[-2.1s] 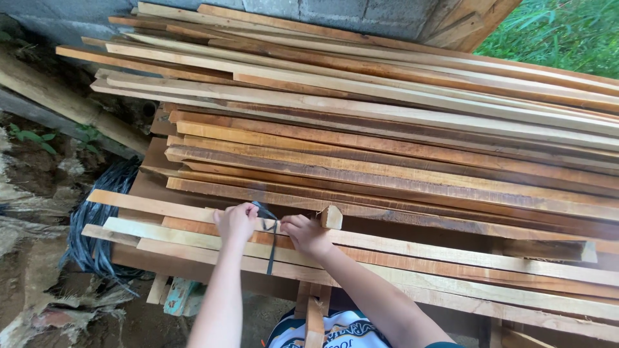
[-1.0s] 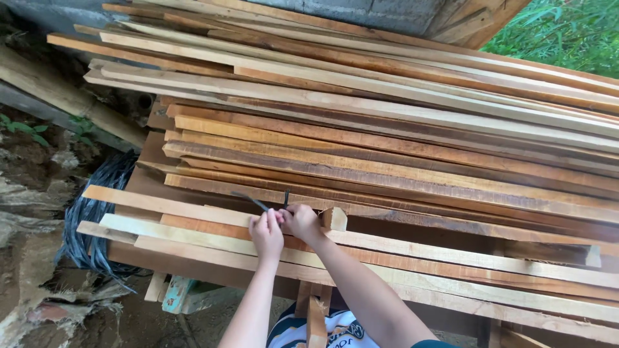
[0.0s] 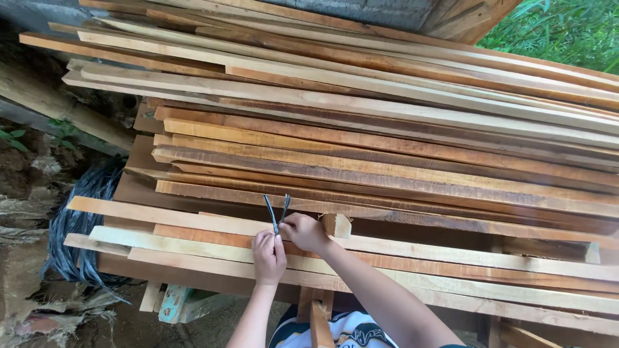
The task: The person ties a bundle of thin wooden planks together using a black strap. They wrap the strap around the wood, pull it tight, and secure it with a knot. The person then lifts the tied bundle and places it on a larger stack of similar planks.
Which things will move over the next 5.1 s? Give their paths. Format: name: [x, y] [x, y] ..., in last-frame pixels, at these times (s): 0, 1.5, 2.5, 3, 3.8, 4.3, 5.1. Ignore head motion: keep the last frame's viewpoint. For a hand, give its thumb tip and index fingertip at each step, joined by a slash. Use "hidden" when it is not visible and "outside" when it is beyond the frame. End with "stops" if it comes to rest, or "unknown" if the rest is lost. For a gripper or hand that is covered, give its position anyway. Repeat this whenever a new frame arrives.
black strap: [277, 228] [274, 224] [276, 225] [280, 230] [284, 234] [280, 232] [275, 212]
left hand: [279, 235]/[280, 251] [269, 223]/[269, 218] [274, 225]/[272, 224] [275, 225]/[275, 224] [270, 213]/[270, 212] [273, 209]/[268, 209] [282, 222]/[277, 226]
right hand: [281, 227]/[284, 228] [275, 217]/[274, 223] [278, 218]/[278, 219] [280, 233]/[285, 230] [294, 244]/[299, 240] [274, 213]/[276, 216] [277, 203]/[273, 212]

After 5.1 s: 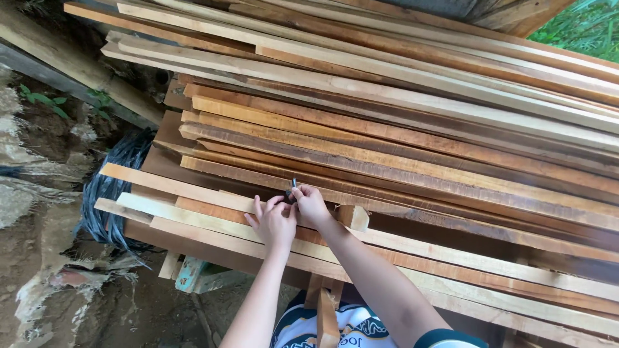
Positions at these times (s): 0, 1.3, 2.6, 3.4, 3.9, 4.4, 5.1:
black strap: [292, 197] [284, 226] stops
bundle of thin wooden planks: [368, 261] [367, 261] [378, 260] [378, 252] [368, 256] stops
left hand: [298, 207]/[293, 211] [268, 231]/[276, 243] [298, 260]/[276, 241] [294, 263]/[273, 236] [264, 264]/[267, 244] [263, 261]/[265, 242] [263, 262]/[261, 246]
right hand: [295, 188]/[290, 197] [267, 213]/[295, 217] [302, 276]/[312, 237] [300, 263]/[310, 224] [295, 279]/[306, 232] [298, 277]/[313, 230] [300, 274]/[312, 230]

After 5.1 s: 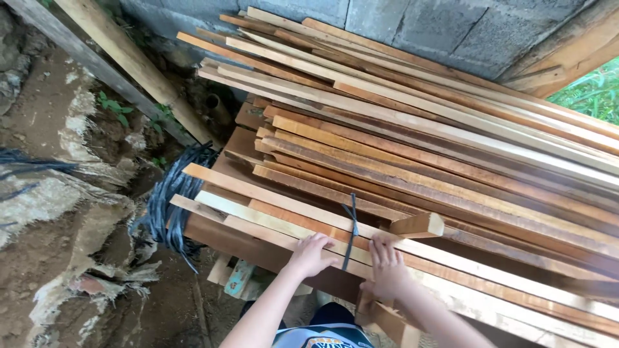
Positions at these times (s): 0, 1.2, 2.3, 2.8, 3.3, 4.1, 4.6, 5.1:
black strap: hidden [175, 206] [252, 192] [297, 210] [356, 233] [496, 282] [568, 322] outside
left hand: [337, 260]/[332, 247] [185, 212]/[183, 207] [192, 219]/[191, 217] [222, 203]/[220, 200] [321, 262]/[317, 238] [475, 282]/[454, 278] [574, 303]/[548, 293] outside
right hand: [361, 280]/[373, 240] [168, 211]/[171, 203] [249, 200]/[257, 173] [294, 214]/[291, 209] [356, 240]/[350, 241] [511, 311]/[501, 304] [577, 347]/[567, 341] outside/[593, 320]

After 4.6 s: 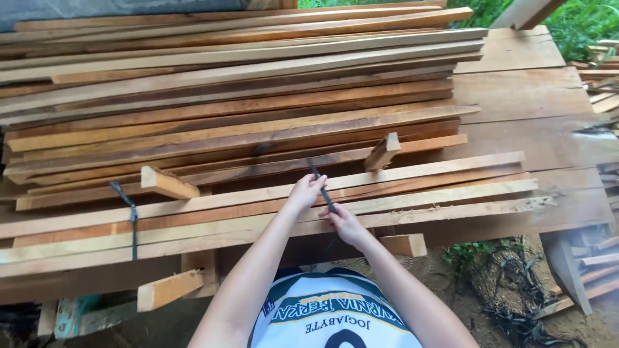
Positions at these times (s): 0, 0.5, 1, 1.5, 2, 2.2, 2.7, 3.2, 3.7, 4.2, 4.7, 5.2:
black strap: [325, 195] [328, 220] [316, 264] [315, 260] [315, 274] [334, 272] [349, 234] [330, 170] [328, 163] [327, 173] [332, 171] [332, 170]
left hand: [325, 176]/[318, 177] [330, 238]/[332, 253] [318, 277]/[312, 285] [309, 175]/[302, 180] [332, 186]/[321, 196] [335, 173]/[338, 183] [328, 167]/[335, 172] [330, 164]/[332, 160] [321, 158]/[320, 154] [311, 152]/[322, 157] [332, 167]/[327, 180] [329, 174]/[331, 173]
right hand: [329, 213]/[320, 212] [329, 182]/[316, 187] [319, 261]/[316, 262] [332, 240]/[332, 235] [327, 254]/[323, 252] [330, 254]/[326, 253] [355, 225]/[340, 214] [332, 173]/[327, 174] [330, 164]/[322, 173] [334, 171]/[325, 178] [339, 172]/[330, 176] [333, 178]/[332, 165]

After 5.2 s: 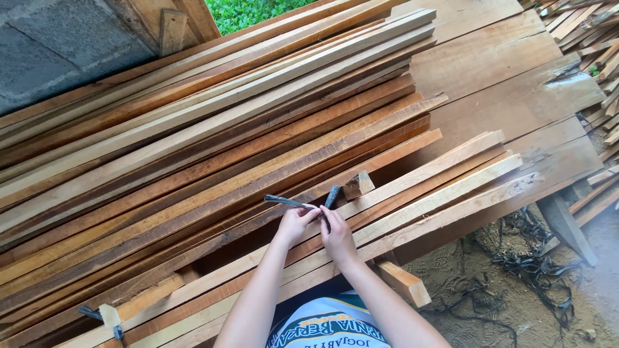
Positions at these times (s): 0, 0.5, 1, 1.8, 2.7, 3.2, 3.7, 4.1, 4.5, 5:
black strap: [320, 210] [320, 217] [314, 212] [317, 221] [317, 220] [318, 219] [319, 224] [321, 229] [322, 223] [320, 220]
left hand: [318, 212]/[320, 210] [319, 207]/[321, 210] [306, 200]/[314, 208] [306, 199]/[314, 207] [316, 211]/[317, 220] [309, 201]/[317, 207] [310, 203]/[318, 209] [317, 209]/[318, 213] [318, 225]/[321, 223] [321, 221]/[323, 224]
right hand: [323, 221]/[319, 207] [326, 224]/[317, 220] [318, 215]/[312, 216] [321, 239]/[323, 241] [320, 237]/[322, 241] [323, 220]/[326, 227] [321, 240]/[325, 245] [323, 246]/[330, 249] [323, 230]/[328, 233] [323, 231]/[326, 233]

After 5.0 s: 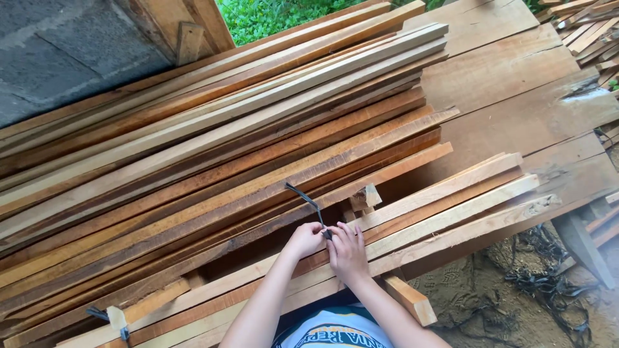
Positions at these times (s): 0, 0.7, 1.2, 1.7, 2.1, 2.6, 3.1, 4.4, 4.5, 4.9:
black strap: [324, 230] [325, 212] [324, 234] [325, 237] [327, 239] [327, 234] [324, 219] [320, 223] [320, 222] [323, 227]
left hand: [325, 231]/[327, 234] [321, 216]/[326, 224] [319, 213]/[326, 222] [323, 218]/[324, 226] [326, 231]/[327, 231] [324, 217]/[331, 223] [315, 212]/[323, 218] [313, 218]/[318, 220] [318, 219]/[321, 221] [314, 234]/[325, 230]
right hand: [326, 241]/[329, 244] [323, 218]/[323, 231] [322, 244]/[327, 257] [321, 254]/[329, 258] [322, 253]/[329, 258] [323, 251]/[330, 256] [325, 224]/[320, 237] [318, 232]/[320, 230] [321, 233]/[320, 231] [323, 231]/[320, 235]

